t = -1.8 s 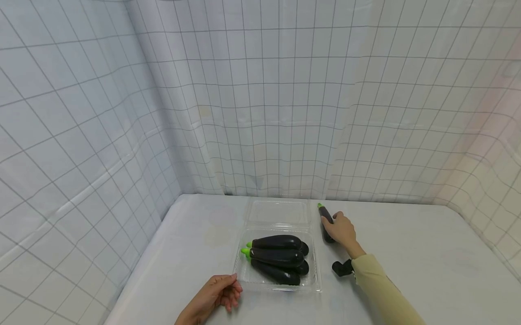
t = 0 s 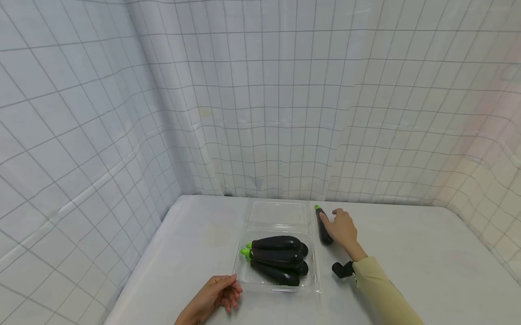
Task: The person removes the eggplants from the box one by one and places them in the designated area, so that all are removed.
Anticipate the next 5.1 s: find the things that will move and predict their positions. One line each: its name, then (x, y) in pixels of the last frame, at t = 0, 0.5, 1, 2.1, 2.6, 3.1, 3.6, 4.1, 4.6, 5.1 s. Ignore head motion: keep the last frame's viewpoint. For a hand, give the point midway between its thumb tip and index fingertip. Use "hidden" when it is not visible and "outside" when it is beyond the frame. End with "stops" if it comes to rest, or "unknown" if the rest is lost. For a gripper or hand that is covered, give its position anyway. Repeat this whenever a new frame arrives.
dark purple eggplant: (276, 257) (276, 257) (276, 257) (275, 256) (275, 256) (275, 255) (275, 254) (273, 253) (273, 249) (274, 244)
right hand: (319, 214) (298, 207) (272, 228) (266, 258) (267, 259) (267, 259) (268, 257) (267, 256) (266, 252) (266, 247)

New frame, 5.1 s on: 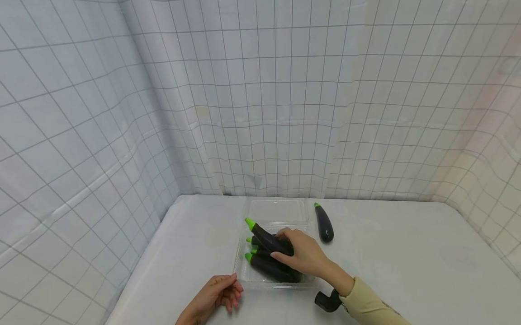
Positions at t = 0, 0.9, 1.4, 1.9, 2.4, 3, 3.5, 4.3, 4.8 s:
dark purple eggplant: (274, 243) (279, 233) (288, 225) (300, 217) (319, 213) (334, 210) (341, 211) (340, 214) (339, 216)
right hand: (265, 246) (269, 235) (278, 226) (292, 219) (309, 211) (324, 208) (331, 208) (332, 211) (332, 213)

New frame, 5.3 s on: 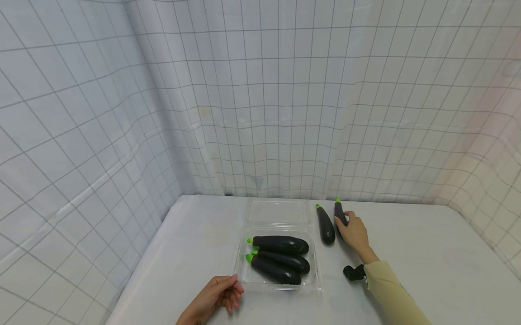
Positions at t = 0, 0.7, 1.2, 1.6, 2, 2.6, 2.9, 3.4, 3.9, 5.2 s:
dark purple eggplant: (340, 218) (341, 219) (343, 219) (345, 219) (346, 221) (348, 221) stops
right hand: (333, 216) (334, 216) (335, 217) (336, 218) (338, 219) (340, 220) (341, 220) (335, 215) (319, 208) (267, 238)

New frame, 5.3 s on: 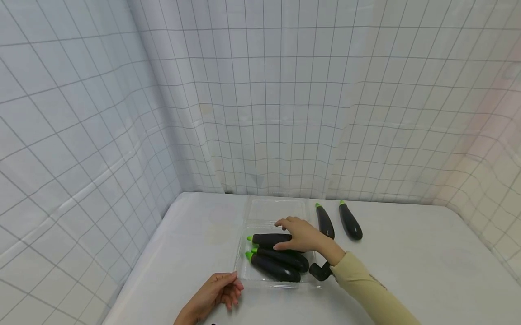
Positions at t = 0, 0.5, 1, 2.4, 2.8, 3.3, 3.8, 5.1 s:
dark purple eggplant: (278, 240) (277, 240) (277, 240) (275, 237) (274, 235) (273, 231) (274, 226) (279, 220)
right hand: (266, 236) (264, 238) (263, 238) (261, 238) (261, 236) (261, 233) (263, 227) (270, 223)

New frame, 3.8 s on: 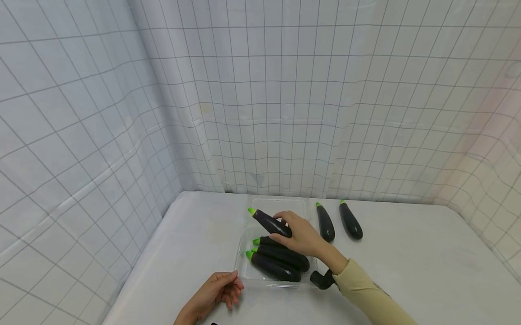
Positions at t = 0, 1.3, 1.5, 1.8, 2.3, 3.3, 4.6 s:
dark purple eggplant: (274, 226) (279, 220) (281, 219) (282, 217) (288, 215) (306, 211) (328, 211)
right hand: (264, 227) (271, 222) (272, 221) (274, 220) (278, 217) (297, 212) (319, 213)

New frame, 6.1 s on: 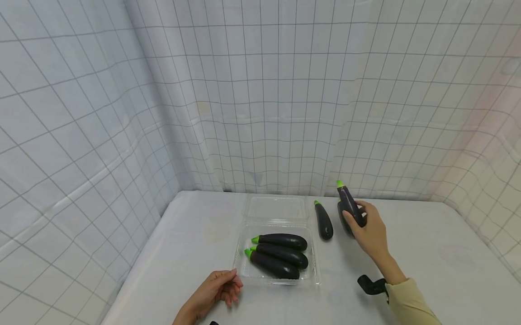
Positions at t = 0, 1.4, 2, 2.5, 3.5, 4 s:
dark purple eggplant: (350, 205) (368, 206) (372, 205) (371, 208) (367, 216) (365, 215)
right hand: (342, 208) (360, 207) (364, 203) (365, 205) (358, 210) (358, 211)

